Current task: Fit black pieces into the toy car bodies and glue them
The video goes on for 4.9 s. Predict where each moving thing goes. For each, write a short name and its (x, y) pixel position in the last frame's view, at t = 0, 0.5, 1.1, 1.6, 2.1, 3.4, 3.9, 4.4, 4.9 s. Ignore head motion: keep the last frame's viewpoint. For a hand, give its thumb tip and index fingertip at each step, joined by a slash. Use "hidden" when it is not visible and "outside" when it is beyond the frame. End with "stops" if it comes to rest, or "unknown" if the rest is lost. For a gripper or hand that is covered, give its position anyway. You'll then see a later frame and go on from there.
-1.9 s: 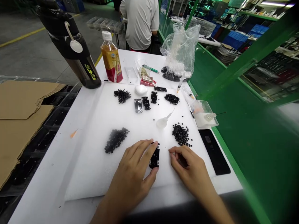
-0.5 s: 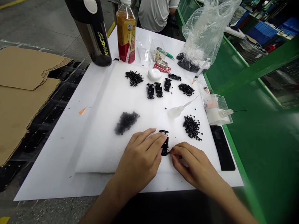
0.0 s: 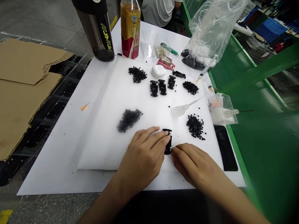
black toy car body: (167, 142) (167, 143) (167, 142) (167, 142) (167, 142) (172, 140) (172, 139) (168, 145) (167, 146)
left hand: (162, 146)/(172, 138) (162, 147)/(171, 139) (162, 147)/(171, 139) (162, 147)/(170, 139) (170, 152)/(171, 135) (167, 142)/(173, 134) (168, 140)/(173, 133) (160, 145)/(171, 136) (159, 152)/(168, 144)
right hand: (176, 157)/(170, 153) (178, 161)/(171, 153) (174, 151)/(176, 158) (173, 149)/(178, 157) (183, 152)/(184, 155) (176, 150)/(178, 139) (179, 146)/(177, 141) (164, 130)/(164, 128) (142, 119)/(138, 120)

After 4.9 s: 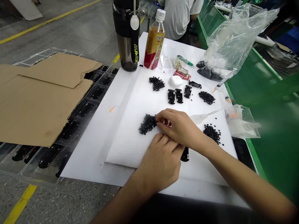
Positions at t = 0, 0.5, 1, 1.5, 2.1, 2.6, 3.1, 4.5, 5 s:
white glue bottle with long nozzle: (197, 119) (197, 119) (197, 119) (197, 119) (197, 119) (197, 119) (234, 142) (237, 165) (238, 165)
small black plastic piece: (156, 121) (188, 135) (185, 158) hidden hidden hidden hidden hidden hidden
left hand: (177, 156)/(185, 150) (179, 153)/(187, 143) (180, 150)/(187, 143) (181, 151)/(187, 143) (180, 151)/(187, 143) (181, 151)/(198, 145) (186, 162)/(192, 153) (190, 157)/(192, 154) (191, 157)/(192, 154)
right hand: (161, 123)/(158, 124) (190, 138)/(191, 139) (191, 162)/(188, 160) (191, 163)/(185, 159) (192, 169)/(186, 159) (211, 134)/(220, 121) (245, 132)/(229, 133) (236, 149)/(234, 164) (236, 150)/(234, 167)

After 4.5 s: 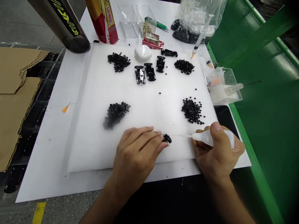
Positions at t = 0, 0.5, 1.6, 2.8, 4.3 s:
black toy car body: (163, 138) (164, 138) (157, 140) (158, 143) (156, 140)
white glue bottle with long nozzle: (214, 138) (214, 138) (220, 141) (213, 141) (173, 98)
left hand: (164, 142)/(166, 139) (165, 142)/(166, 139) (161, 143)/(164, 145) (159, 147)/(164, 150) (155, 149)/(170, 149)
right hand: (211, 123)/(210, 138) (210, 124)/(210, 141) (215, 128)/(227, 151) (206, 127)/(212, 146) (248, 84)/(274, 62)

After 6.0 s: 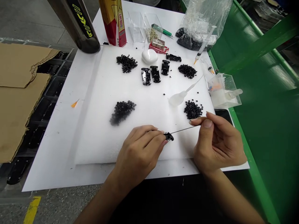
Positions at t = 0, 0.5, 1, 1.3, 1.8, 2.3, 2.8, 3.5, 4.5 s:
black toy car body: (166, 136) (161, 138) (161, 138) (161, 138) (162, 140) (162, 140) (161, 139) (161, 139) (159, 138)
thin metal needle tool: (189, 128) (190, 130) (190, 131) (189, 131) (190, 136) (188, 135) (188, 134) (185, 132) (269, 98)
left hand: (164, 141)/(168, 137) (161, 143)/(166, 141) (162, 143)/(167, 141) (162, 142)/(167, 141) (161, 144)/(166, 146) (162, 144)/(166, 145) (162, 144)/(166, 145) (161, 143)/(166, 144) (164, 149)/(174, 145)
right hand: (201, 124)/(211, 113) (204, 124)/(214, 115) (206, 125)/(213, 117) (203, 125)/(210, 116) (206, 128)/(214, 120) (201, 126)/(208, 119) (199, 125)/(206, 117) (193, 120)/(198, 112) outside

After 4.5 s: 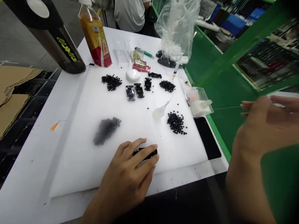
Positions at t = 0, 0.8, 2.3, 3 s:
black toy car body: (145, 153) (146, 153) (151, 151) (155, 171)
thin metal needle tool: (231, 108) (215, 100) stops
left hand: (150, 165)/(160, 159) (150, 165)/(161, 158) (143, 159)/(152, 152) (152, 168)/(152, 172)
right hand: (257, 96)/(268, 96) (196, 125)/(199, 119) (166, 158)/(164, 142) (165, 170)/(164, 164)

